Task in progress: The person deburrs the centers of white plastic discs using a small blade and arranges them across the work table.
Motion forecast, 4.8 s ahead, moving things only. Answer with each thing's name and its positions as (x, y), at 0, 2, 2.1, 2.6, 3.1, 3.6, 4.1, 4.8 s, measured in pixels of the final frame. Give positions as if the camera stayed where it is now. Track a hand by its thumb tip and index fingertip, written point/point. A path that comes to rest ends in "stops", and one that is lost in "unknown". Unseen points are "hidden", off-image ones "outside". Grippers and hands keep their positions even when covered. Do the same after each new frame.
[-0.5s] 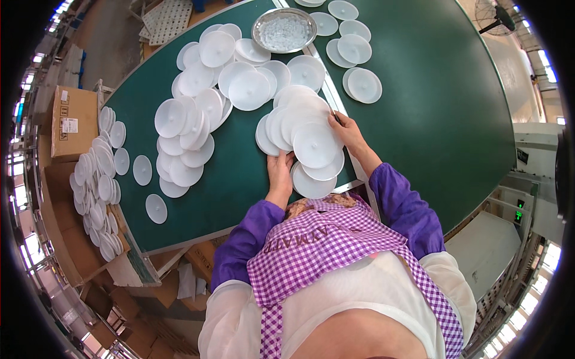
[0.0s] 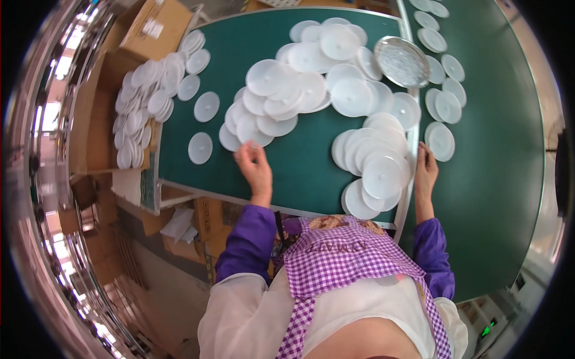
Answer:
small deburring blade: hidden hidden hidden (423, 166) (417, 165) (422, 175) (419, 178) (410, 158)
white plastic disc: hidden hidden hidden (267, 77) (261, 64) (245, 69) (224, 69) (402, 133)
pile of white plastic discs: (265, 103) (303, 108) (302, 103) stops
left hand: (257, 146)/(253, 142) (300, 138)/(286, 130) (299, 133)/(288, 129) (253, 83)/(253, 83) (263, 65)/(247, 69) (252, 68)/(253, 76) (221, 71)/(217, 75) (391, 124)/(394, 116)
right hand: (421, 150)/(421, 143) (389, 88)/(388, 83) (425, 116)/(425, 113) (417, 161)/(414, 156) (411, 160)/(408, 156) (415, 170)/(412, 166) (414, 173)/(412, 169) (408, 163)/(409, 152)

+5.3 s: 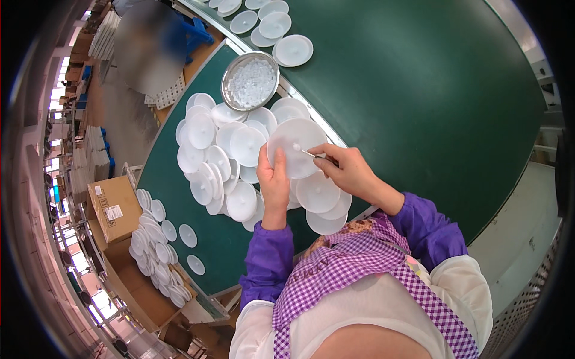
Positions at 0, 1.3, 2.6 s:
small deburring blade: (315, 156) (373, 131) hidden
white plastic disc: (296, 147) (364, 125) (329, 123)
left hand: (279, 148)/(281, 138) (359, 145)/(349, 122) (292, 236)/(282, 226)
right hand: (318, 162)/(312, 153) (375, 136)/(374, 126) (298, 91)/(303, 78)

